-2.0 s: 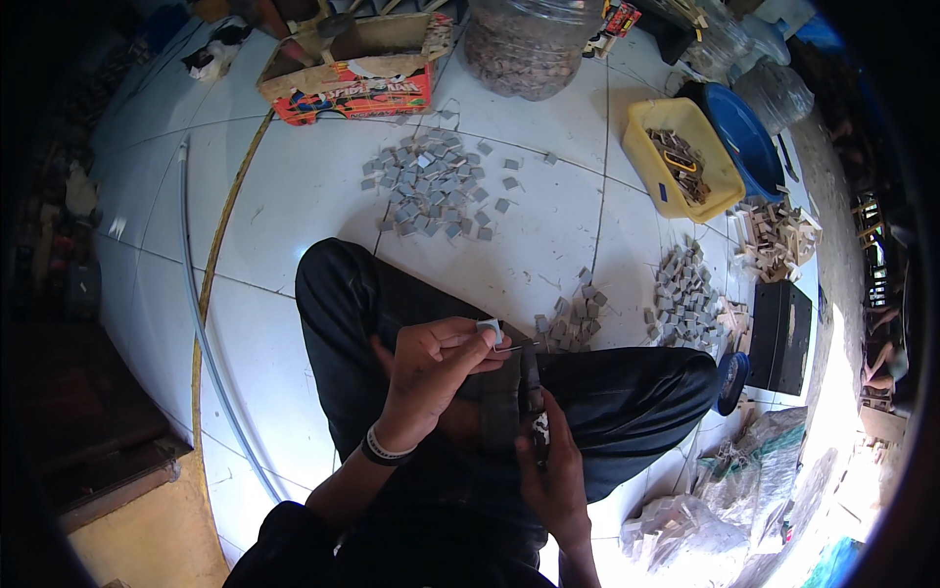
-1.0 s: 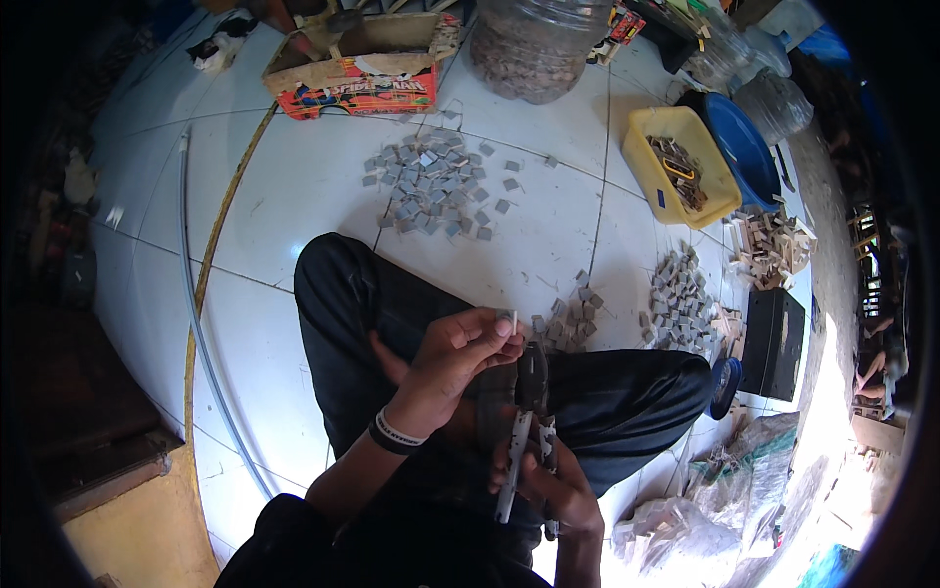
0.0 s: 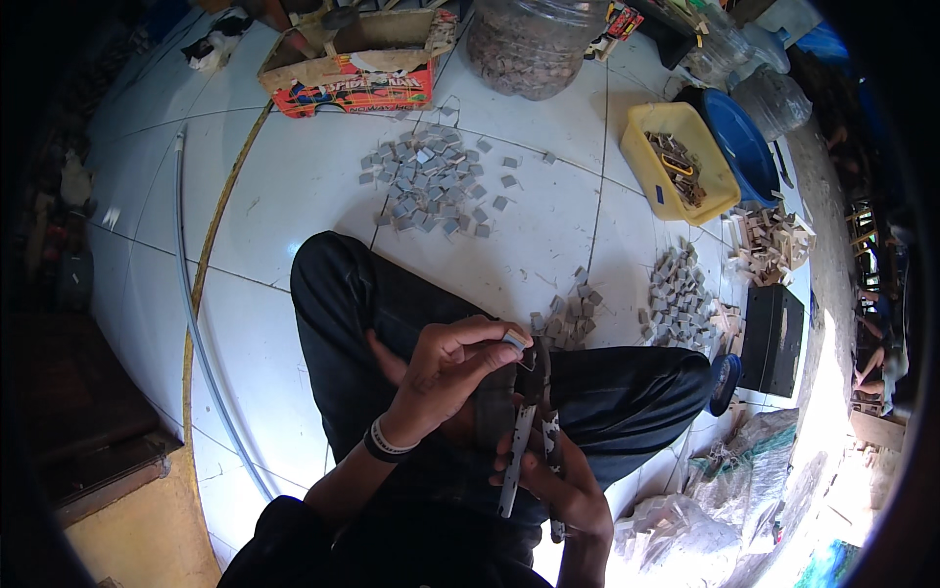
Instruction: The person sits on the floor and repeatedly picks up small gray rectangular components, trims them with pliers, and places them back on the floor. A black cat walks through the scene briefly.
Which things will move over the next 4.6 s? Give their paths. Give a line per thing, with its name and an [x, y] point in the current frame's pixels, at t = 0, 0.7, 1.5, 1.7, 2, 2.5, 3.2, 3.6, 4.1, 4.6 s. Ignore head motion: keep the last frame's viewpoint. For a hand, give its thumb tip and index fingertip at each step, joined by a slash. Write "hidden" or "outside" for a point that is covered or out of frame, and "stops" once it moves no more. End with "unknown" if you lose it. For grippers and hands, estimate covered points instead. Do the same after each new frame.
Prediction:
metal pliers: [535, 412] [535, 435] [552, 443] [554, 439] [557, 433] [558, 432] [555, 428] [554, 427] [558, 424] [585, 386]
small gray square component: [514, 341] [530, 378] hidden hidden hidden hidden hidden hidden hidden hidden
small gray square component: hidden hidden hidden hidden hidden hidden hidden hidden [534, 263] [547, 396]
small pile of gray square components: [570, 315] [570, 315] [570, 304] [555, 275] [547, 264] [551, 267] [545, 260] [540, 268] stops
left hand: [513, 353]/[524, 337] [523, 387]/[541, 368] [556, 355]/[589, 349] [562, 313]/[580, 296] [561, 344]/[582, 329] [563, 330]/[584, 313] [562, 302]/[575, 298] [569, 301]/[575, 297] [528, 262]/[537, 255] [530, 402]/[537, 384]
right hand: [521, 457]/[517, 406] [509, 467]/[511, 489] [534, 459]/[532, 440] [540, 459]/[534, 441] [547, 450]/[533, 437] [545, 453]/[534, 435] [550, 448]/[530, 429] [546, 446]/[531, 429] [545, 446]/[536, 426] [552, 401]/[555, 384]

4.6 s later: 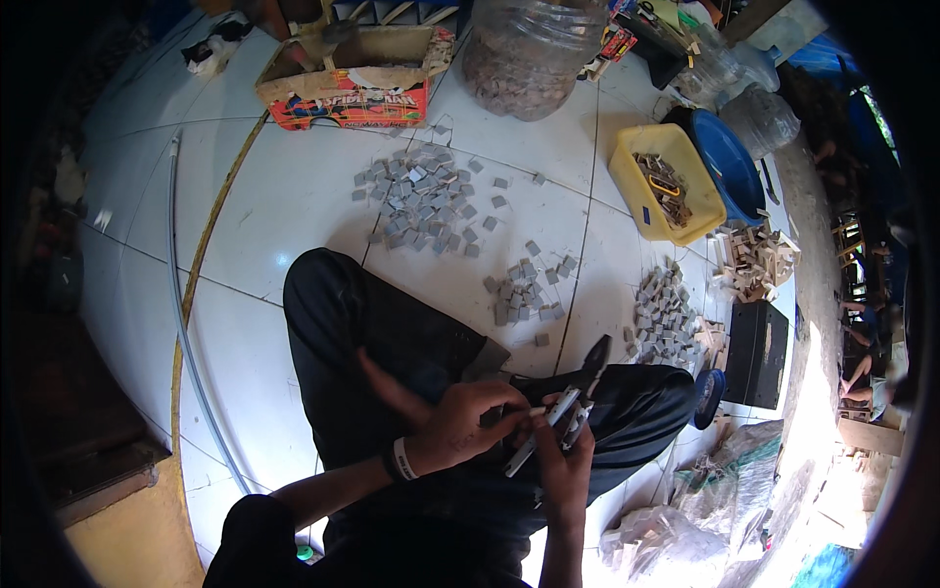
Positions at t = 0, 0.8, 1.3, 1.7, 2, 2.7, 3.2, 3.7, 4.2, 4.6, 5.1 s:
metal pliers: [571, 403] [515, 424] [512, 429] [513, 427] [494, 429] [504, 423] [517, 431] [519, 429] [516, 429] [512, 436] [510, 448]
small gray square component: [535, 413] [483, 338] [495, 365] [493, 363] [486, 359] [472, 336] [478, 351] [482, 353] [484, 355] [477, 360] [490, 359]
left hand: [518, 418]/[525, 401] [489, 349]/[499, 329] [499, 374]/[515, 354] [496, 372]/[512, 351] [488, 366]/[500, 344] [474, 339]/[483, 334] [484, 356]/[493, 357] [493, 366]/[497, 348] [501, 370]/[492, 346] [509, 367]/[507, 340] [506, 372]/[514, 359]
right hand: [539, 417]/[542, 402] [503, 459]/[529, 407] [493, 463]/[526, 405] [491, 462]/[525, 401] [480, 462]/[508, 399] [495, 451]/[527, 393] [500, 460]/[528, 402] [505, 456]/[534, 400] [498, 456]/[530, 399] [498, 457]/[527, 403] [505, 485]/[519, 412]

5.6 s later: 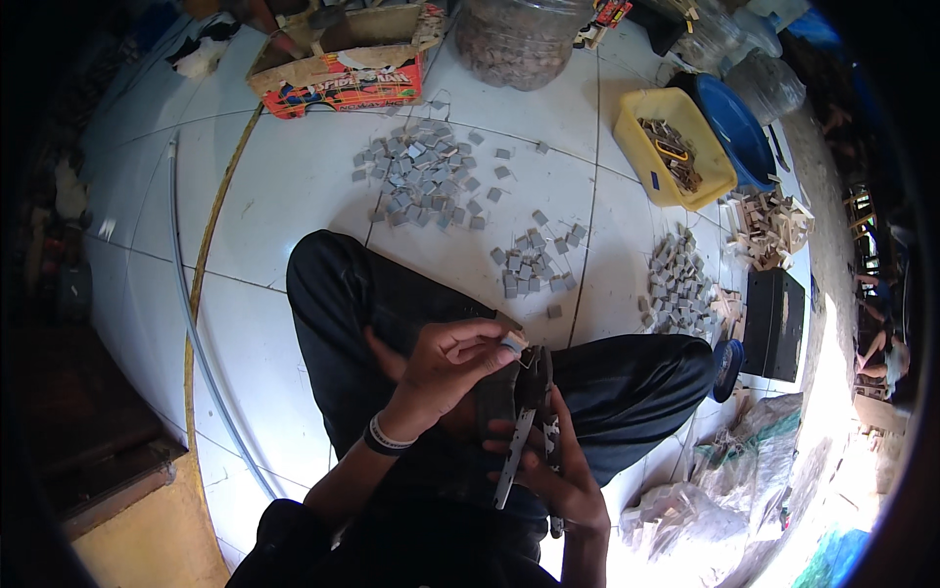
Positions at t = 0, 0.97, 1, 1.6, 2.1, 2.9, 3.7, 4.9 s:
metal pliers: [533, 419] [535, 413] [536, 413] [529, 421] [534, 415] [557, 419] [541, 405] [525, 401]
small gray square component: [514, 343] [518, 350] [518, 351] [523, 380] [521, 352] hidden hidden hidden
small gray square component: hidden hidden hidden hidden hidden [483, 272] [514, 337] [510, 335]
left hand: [505, 351]/[512, 334] [513, 361]/[523, 344] [514, 361]/[523, 344] [514, 387]/[526, 367] [508, 356]/[515, 336] [498, 283]/[493, 269] [516, 342]/[525, 329] [511, 337]/[516, 319]
right hand: [525, 456]/[549, 386] [521, 457]/[547, 381] [520, 459]/[546, 381] [501, 457]/[493, 442] [504, 444]/[510, 458] [535, 433]/[541, 408] [518, 429]/[529, 400] [514, 423]/[524, 394]

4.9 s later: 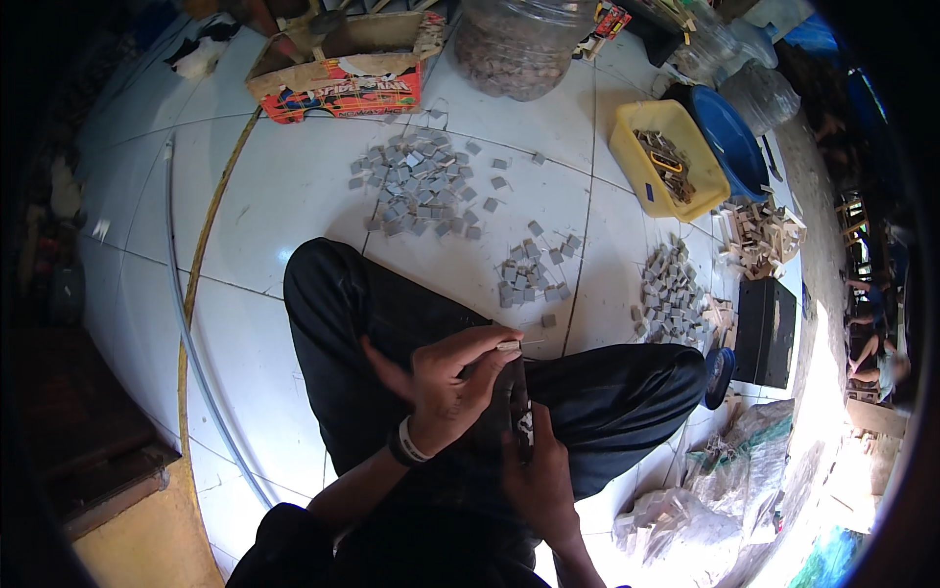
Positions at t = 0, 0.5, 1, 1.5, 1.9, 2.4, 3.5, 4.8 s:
metal pliers: [521, 410] [535, 415] [532, 413] [534, 415] [533, 417] [524, 437] [532, 436] [547, 424]
small gray square component: [508, 345] [485, 327] [486, 330] [486, 334] [488, 342] [498, 339] [517, 376] [495, 170]
left hand: [509, 348]/[514, 329] [493, 334]/[502, 334] [498, 340]/[506, 339] [498, 344]/[505, 341] [522, 359]/[526, 337] [498, 348]/[508, 335] [520, 395]/[526, 374] [499, 300]/[502, 284]
right hand: [510, 431]/[520, 403] [519, 441]/[532, 400] [515, 441]/[527, 402] [517, 441]/[528, 406] [514, 453]/[518, 421] [517, 470]/[505, 434] [510, 468]/[498, 446] [529, 444]/[521, 422]

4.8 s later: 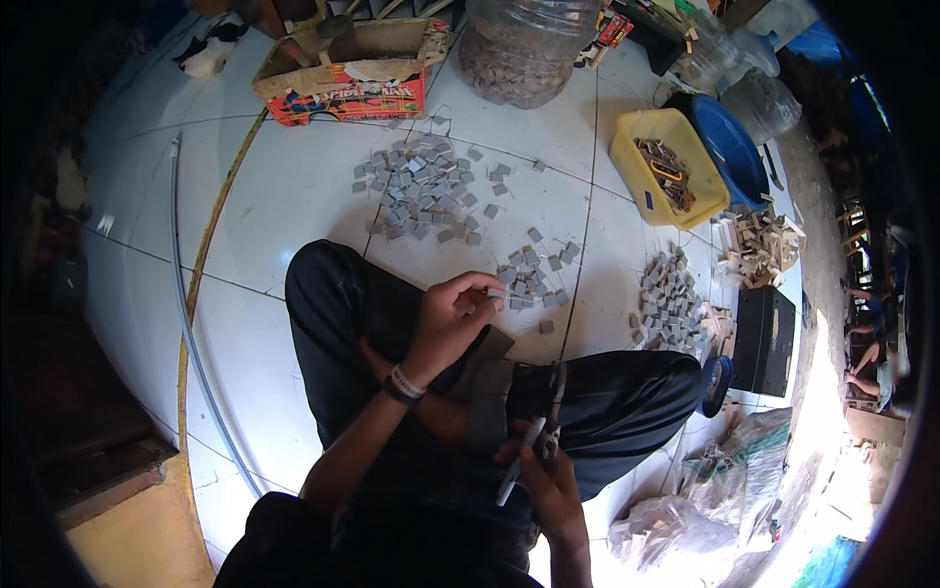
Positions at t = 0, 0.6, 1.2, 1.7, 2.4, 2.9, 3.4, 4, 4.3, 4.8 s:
metal pliers: [542, 428] [530, 420] [523, 419] [531, 412] [521, 419] [521, 423] [530, 425] [548, 414] [534, 417] [534, 418]
small gray square component: [495, 293] [513, 353] [510, 358] [492, 336] [504, 352] [506, 366] [516, 372] [487, 335] [487, 343] [484, 347]
left hand: [497, 305]/[500, 289] [512, 360]/[517, 343] [511, 363]/[517, 343] [495, 346]/[497, 326] [505, 365]/[508, 338] [506, 373]/[513, 350] [514, 375]/[523, 353] [492, 343]/[494, 322] [494, 355]/[497, 334] [504, 362]/[500, 332]
right hand: [524, 448]/[517, 426] [505, 443]/[505, 417] [500, 445]/[498, 435] [509, 436]/[525, 406] [504, 445]/[518, 414] [507, 446]/[524, 418] [518, 449]/[539, 415] [528, 439]/[549, 394] [519, 440]/[533, 399] [521, 440]/[530, 410]

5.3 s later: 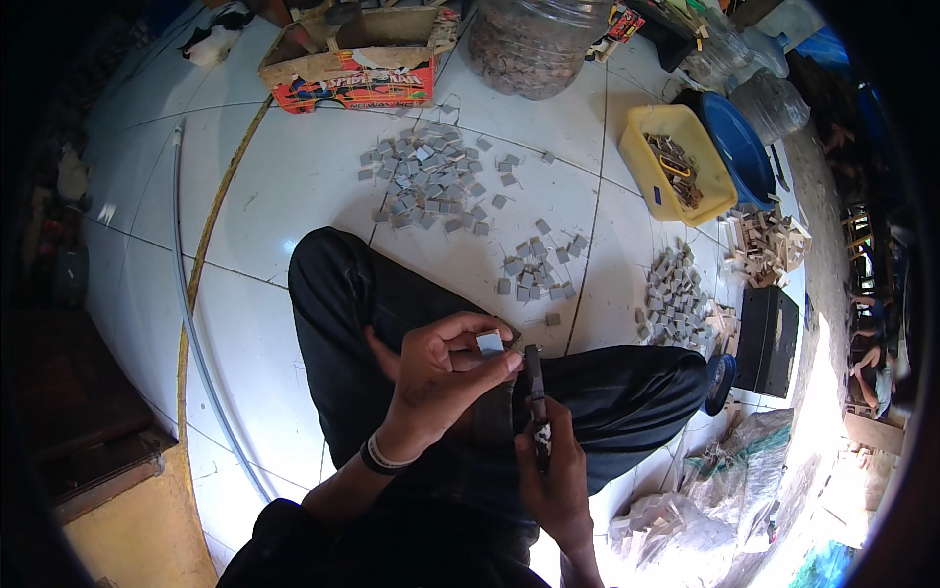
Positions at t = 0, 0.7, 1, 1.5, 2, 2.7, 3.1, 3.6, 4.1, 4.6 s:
metal pliers: [538, 412] [522, 436] [507, 418] [515, 416] [527, 439] [519, 406] [519, 406] [551, 381] [549, 372] [519, 380]
small gray square component: [489, 343] [494, 343] [485, 316] [498, 346] [530, 408] [486, 250] hidden hidden hidden hidden
small gray square component: hidden hidden hidden hidden hidden hidden hidden [503, 250] [442, 265] [475, 294]
left hand: [511, 359]/[505, 330] [516, 357]/[522, 343] [489, 332]/[494, 315] [506, 369]/[512, 345] [526, 417]/[537, 399] [497, 277]/[488, 248] [492, 263]/[500, 244] [504, 257]/[511, 238] [448, 266]/[454, 251] [486, 302]/[484, 285]
right hand: [522, 437]/[535, 402] [510, 464]/[494, 432] [494, 450]/[489, 414] [501, 448]/[497, 406] [487, 444]/[479, 456] [499, 414]/[491, 417] [502, 432]/[497, 416] [539, 409]/[533, 385] [513, 424]/[518, 392] [497, 435]/[528, 379]

